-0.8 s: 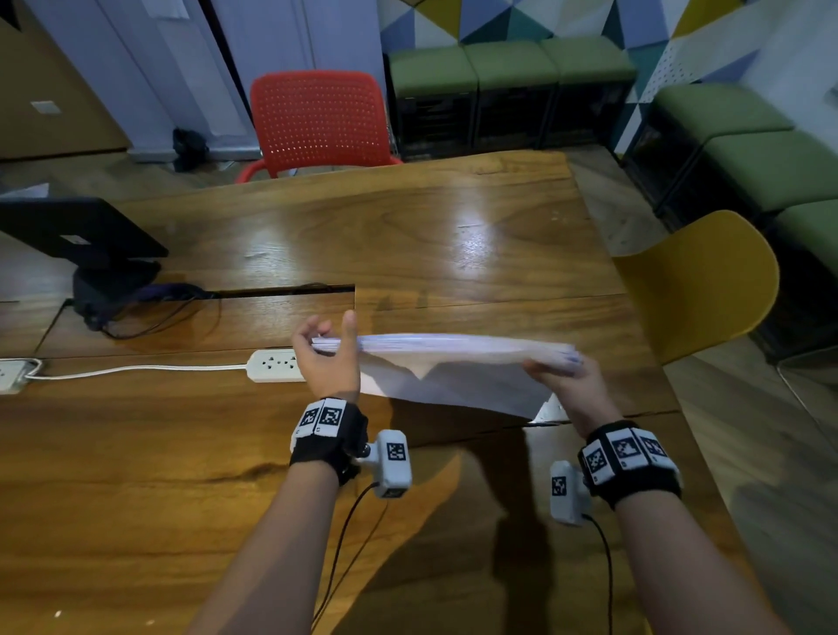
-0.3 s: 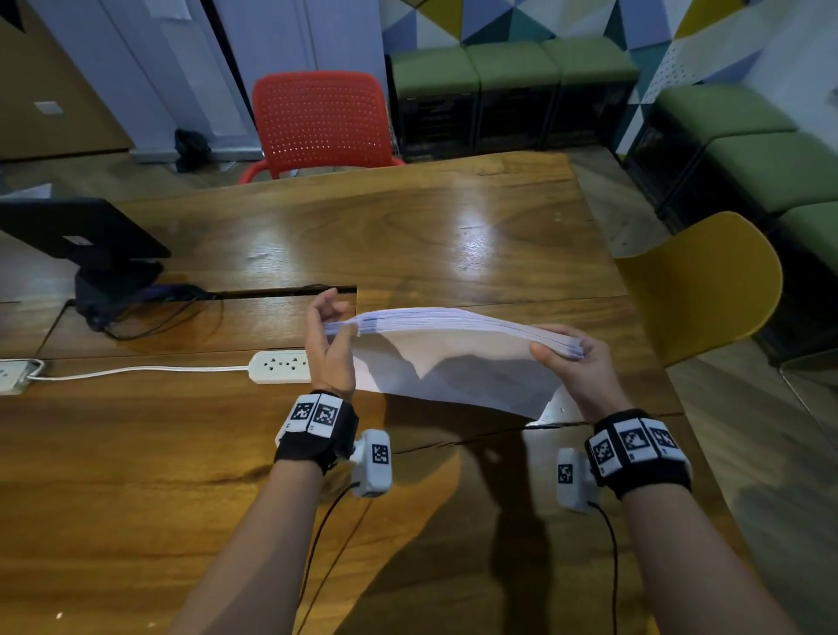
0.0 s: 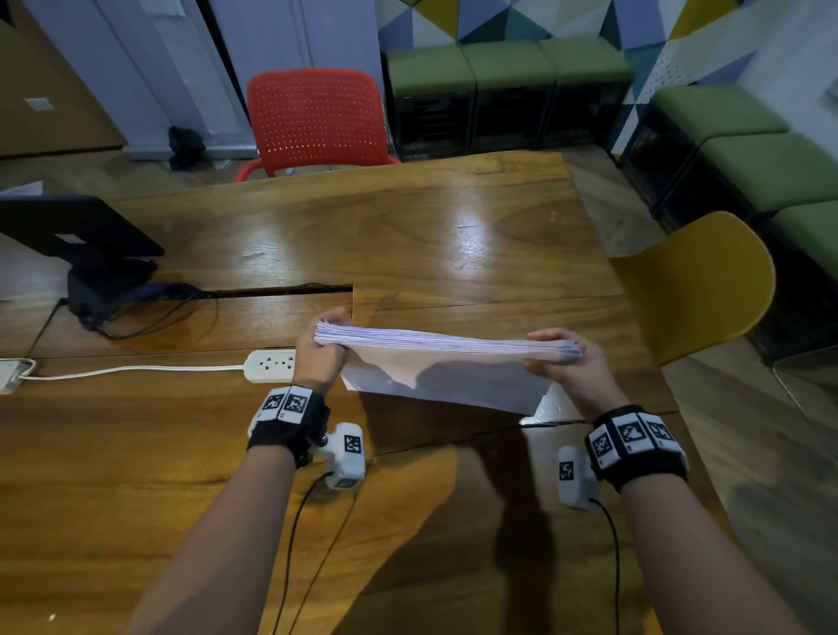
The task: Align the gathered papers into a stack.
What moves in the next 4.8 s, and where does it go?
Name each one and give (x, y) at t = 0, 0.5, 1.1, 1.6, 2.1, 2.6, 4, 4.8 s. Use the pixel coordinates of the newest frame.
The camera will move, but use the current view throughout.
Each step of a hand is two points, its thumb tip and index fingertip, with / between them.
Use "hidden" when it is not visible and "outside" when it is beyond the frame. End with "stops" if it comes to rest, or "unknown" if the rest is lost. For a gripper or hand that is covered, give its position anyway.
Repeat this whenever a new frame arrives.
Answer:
stack of white papers: (445, 367) (449, 362) (486, 311) (454, 348) (449, 355) (460, 328) (488, 380) (463, 353)
left hand: (334, 353)/(343, 316) (360, 333)/(359, 319) (381, 287)/(370, 273) (391, 358)/(390, 332) (372, 308)/(360, 282) (369, 301)/(367, 275) (356, 361)/(353, 360) (357, 346)/(356, 326)
right hand: (524, 366)/(532, 339) (537, 344)/(544, 326) (548, 322)/(543, 320) (496, 345)/(505, 316) (536, 295)/(520, 282) (548, 281)/(546, 259) (585, 328)/(576, 326) (561, 349)/(561, 345)

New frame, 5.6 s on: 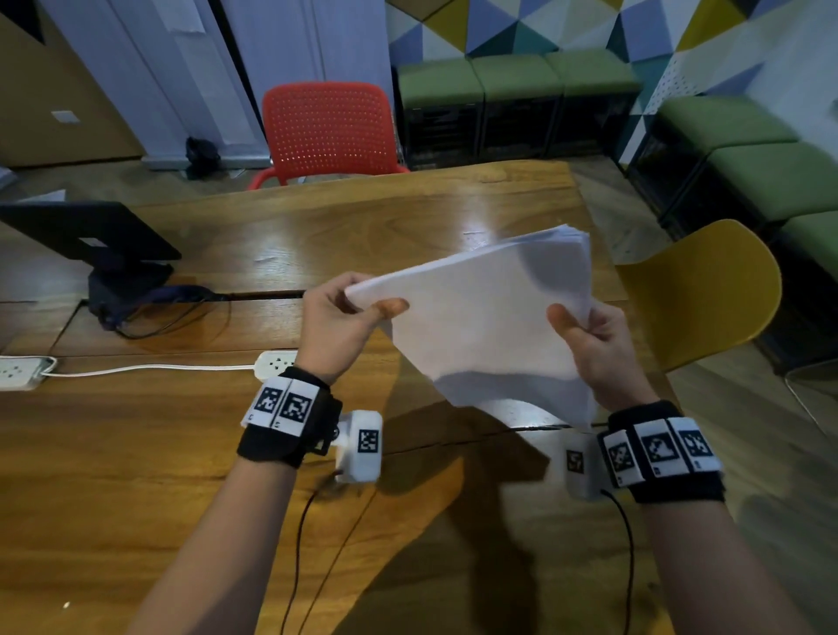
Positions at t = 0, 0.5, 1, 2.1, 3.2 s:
stack of white papers: (491, 321) (481, 334) (457, 351) (459, 339) (461, 349)
left hand: (401, 304)/(387, 295) (416, 307)/(415, 297) (389, 301)/(391, 292) (418, 373)/(405, 359) (412, 394)/(417, 364)
right hand: (548, 305)/(537, 310) (537, 302)/(531, 293) (541, 305)/(535, 264) (509, 377)/(500, 371) (509, 372)/(511, 350)

